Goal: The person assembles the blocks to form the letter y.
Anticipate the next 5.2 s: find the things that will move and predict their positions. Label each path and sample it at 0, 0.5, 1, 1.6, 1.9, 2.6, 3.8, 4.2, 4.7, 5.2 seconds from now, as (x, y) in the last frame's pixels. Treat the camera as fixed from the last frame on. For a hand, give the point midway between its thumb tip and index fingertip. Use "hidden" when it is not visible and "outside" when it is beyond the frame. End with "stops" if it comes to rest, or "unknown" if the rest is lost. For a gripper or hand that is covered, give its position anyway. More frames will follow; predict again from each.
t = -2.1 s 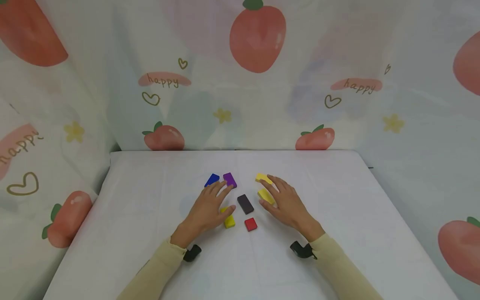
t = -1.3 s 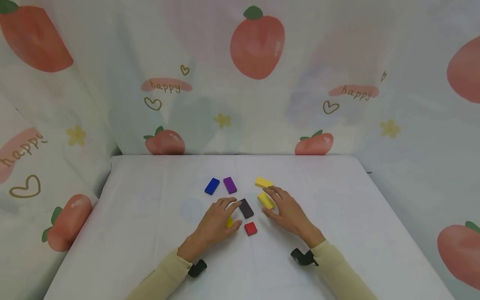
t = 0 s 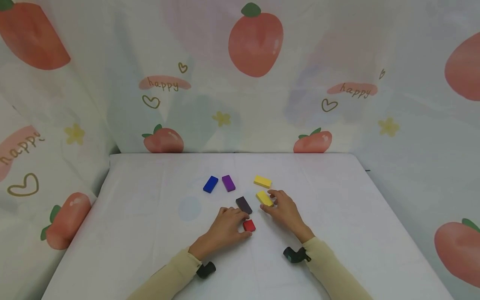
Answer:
small red square block: (249, 226) (249, 223) (249, 219) (248, 214) stops
yellow rectangular block: (264, 198) (265, 199) (264, 198) (264, 198) (265, 199) (267, 200) (261, 207) stops
left hand: (259, 225) (258, 224) (258, 220) (257, 214) stops
right hand: (273, 199) (273, 198) (273, 198) (273, 199) (274, 198) (274, 200) (270, 207) (268, 207) (269, 200) (271, 204)

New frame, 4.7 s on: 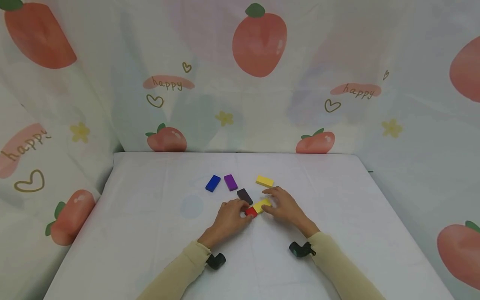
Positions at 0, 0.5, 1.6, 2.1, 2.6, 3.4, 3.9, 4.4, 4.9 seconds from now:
right hand: (271, 200) (273, 204) (271, 201) (271, 200) (271, 200) (270, 200) (273, 197) (278, 186) (277, 182)

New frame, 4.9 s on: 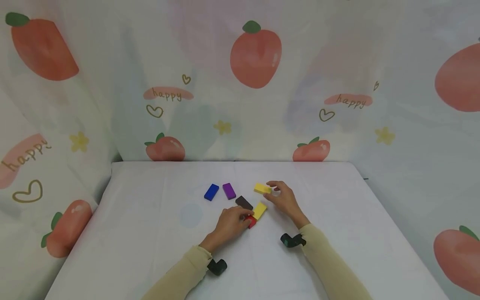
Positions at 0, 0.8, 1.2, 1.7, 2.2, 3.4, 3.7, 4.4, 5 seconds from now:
yellow rectangular block: (263, 188) (263, 189) (263, 189) (263, 189) (266, 188) (273, 197) stops
right hand: (274, 189) (272, 188) (271, 189) (272, 189) (275, 189) (281, 197) stops

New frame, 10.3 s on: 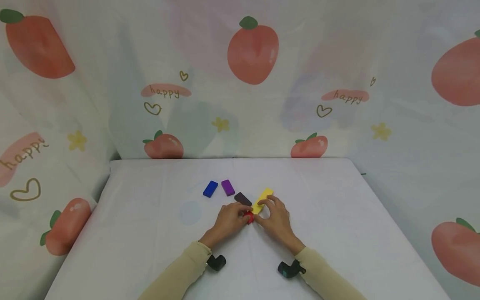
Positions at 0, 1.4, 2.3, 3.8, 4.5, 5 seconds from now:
left hand: (259, 213) (256, 215) (245, 201) (253, 201) (248, 202) (247, 206)

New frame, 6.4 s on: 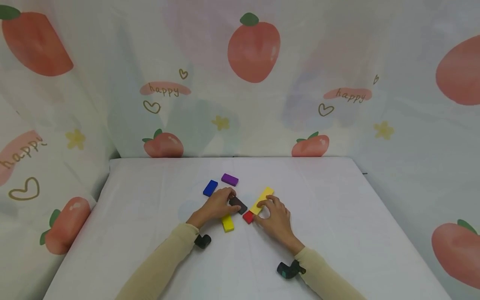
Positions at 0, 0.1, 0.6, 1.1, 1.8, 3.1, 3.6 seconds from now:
left hand: (247, 201) (247, 201) (248, 200) (249, 201) (249, 201) (240, 191) (234, 188)

